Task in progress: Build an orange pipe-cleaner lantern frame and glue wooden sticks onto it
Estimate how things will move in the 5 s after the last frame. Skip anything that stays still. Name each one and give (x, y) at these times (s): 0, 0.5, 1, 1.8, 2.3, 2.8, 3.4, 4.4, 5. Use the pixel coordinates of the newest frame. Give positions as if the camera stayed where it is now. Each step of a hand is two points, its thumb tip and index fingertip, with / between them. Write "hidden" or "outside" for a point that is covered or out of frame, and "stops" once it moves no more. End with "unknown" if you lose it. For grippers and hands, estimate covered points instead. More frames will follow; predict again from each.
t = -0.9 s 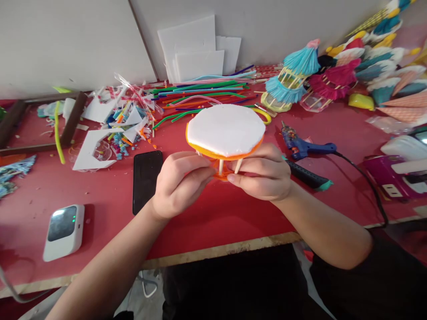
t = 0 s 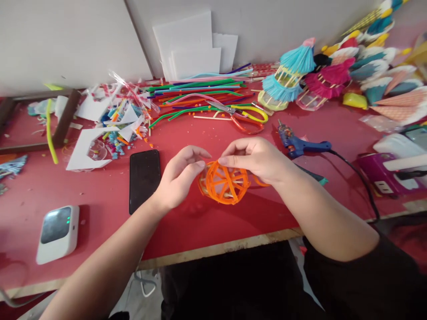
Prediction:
orange pipe-cleaner lantern frame with sticks and white base: (225, 181) (231, 186) (232, 187) (227, 187) (227, 188) (225, 178) (226, 173) (223, 181) (223, 174)
left hand: (205, 164)/(210, 163) (217, 177)/(214, 173) (219, 178)/(214, 172) (219, 174)/(216, 179) (218, 175)/(215, 185) (217, 168)/(215, 176) (213, 166)/(214, 162) (216, 168)/(217, 159) (214, 169)/(212, 162)
right hand: (215, 168)/(222, 163) (218, 171)/(228, 166) (224, 166)/(229, 167) (222, 172)/(223, 164) (223, 165)/(219, 168) (222, 160)/(224, 162) (224, 160)/(226, 162) (226, 160)/(223, 168) (241, 186)/(231, 176)

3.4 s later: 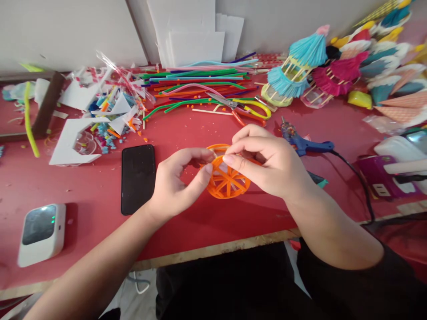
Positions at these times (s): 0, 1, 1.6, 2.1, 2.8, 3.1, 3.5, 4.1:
blue hot glue gun: (300, 142) (300, 142) (300, 142) (295, 142) (321, 124) (296, 144) (266, 155) (264, 154)
left hand: (212, 166)/(213, 161) (216, 168)/(216, 157) (213, 169)/(211, 161) (215, 167)/(206, 163) (214, 166)/(206, 163) (214, 166)/(200, 164) stops
right hand: (224, 160)/(226, 162) (227, 159)/(223, 167) (243, 189)/(231, 178) (306, 150)/(292, 135) (310, 141)/(310, 133) (294, 159)/(284, 149) (274, 166)/(276, 164) (276, 166)/(283, 163)

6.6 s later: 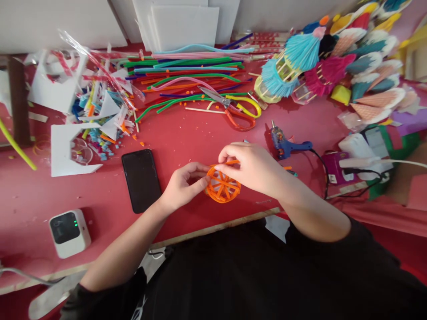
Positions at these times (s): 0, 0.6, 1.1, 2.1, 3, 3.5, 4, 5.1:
left hand: (212, 179)/(212, 174) (214, 179)/(211, 174) (214, 179)/(210, 173) (206, 175)/(208, 183) (213, 181)/(202, 183) (212, 180)/(203, 181) (209, 169)/(203, 172) (207, 175)/(205, 171)
right hand: (220, 167)/(222, 167) (220, 167)/(221, 169) (220, 165)/(220, 166) (214, 168)/(210, 177) (217, 167)/(217, 172) (213, 164)/(210, 162) (211, 167)/(204, 162) (215, 167)/(212, 170)

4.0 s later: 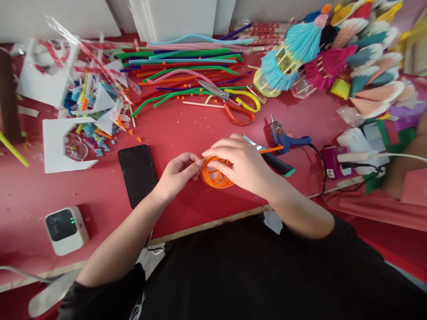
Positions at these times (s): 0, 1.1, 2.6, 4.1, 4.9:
left hand: (207, 164)/(201, 167) (206, 170)/(203, 166) (212, 176)/(203, 171) (202, 157)/(200, 170) (210, 174)/(198, 163)
right hand: (209, 162)/(202, 157) (214, 161)/(210, 165) (216, 161)/(215, 166) (210, 160)/(208, 165) (214, 161)/(211, 160)

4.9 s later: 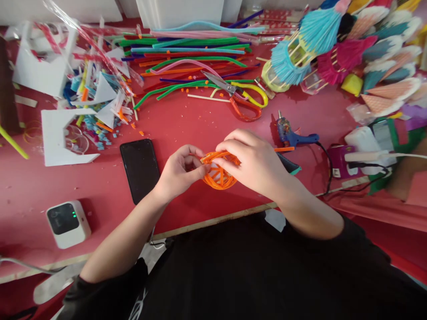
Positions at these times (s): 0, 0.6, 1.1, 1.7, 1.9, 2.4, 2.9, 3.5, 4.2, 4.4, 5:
orange pipe-cleaner lantern frame with sticks and white base: (219, 171) (216, 166) (215, 165) (218, 163) (219, 162) (219, 164) (216, 180) (224, 182) (217, 172) (217, 169) (226, 175)
left hand: (215, 170)/(202, 159) (212, 164)/(200, 156) (214, 165)/(200, 156) (213, 173)/(202, 155) (214, 173)/(202, 157) (212, 174)/(200, 157) (211, 189)/(208, 166) (217, 192)/(222, 164) (210, 176)/(211, 168) (209, 176)/(210, 166) (224, 181)/(211, 175)
right hand: (219, 157)/(216, 156) (218, 173)/(217, 180) (216, 172)/(220, 182) (221, 180)/(214, 181) (220, 181)/(215, 180) (226, 179)/(223, 178) (224, 172)/(220, 178) (229, 172)/(222, 170) (223, 164)/(221, 162) (230, 162)/(223, 165) (219, 162)/(219, 160)

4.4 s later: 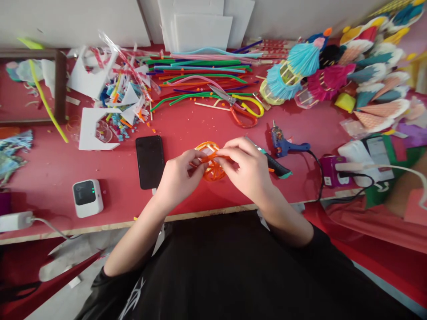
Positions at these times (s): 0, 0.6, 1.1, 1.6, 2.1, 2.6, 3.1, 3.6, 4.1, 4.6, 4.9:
orange pipe-cleaner lantern frame with sticks and white base: (211, 161) (218, 168) (218, 167) (219, 166) (220, 166) (220, 164) (220, 163) (220, 166) (217, 166) (213, 169) (212, 163)
left hand: (204, 167)/(206, 160) (216, 171)/(206, 167) (203, 168)/(204, 172) (215, 171)/(208, 157) (214, 169)/(208, 159) (215, 177)/(207, 159) (215, 174)/(207, 159) (215, 171)/(210, 162) (214, 174)/(214, 158) (208, 170)/(211, 157) (208, 168)/(210, 155)
right hand: (221, 156)/(215, 157) (214, 157)/(214, 155) (212, 159)/(210, 157) (216, 158)/(210, 152) (228, 179)/(227, 183) (226, 179)/(223, 180) (226, 177)/(221, 179) (226, 177)/(213, 175) (221, 163)/(210, 161) (220, 162)/(215, 164) (221, 162)/(213, 163)

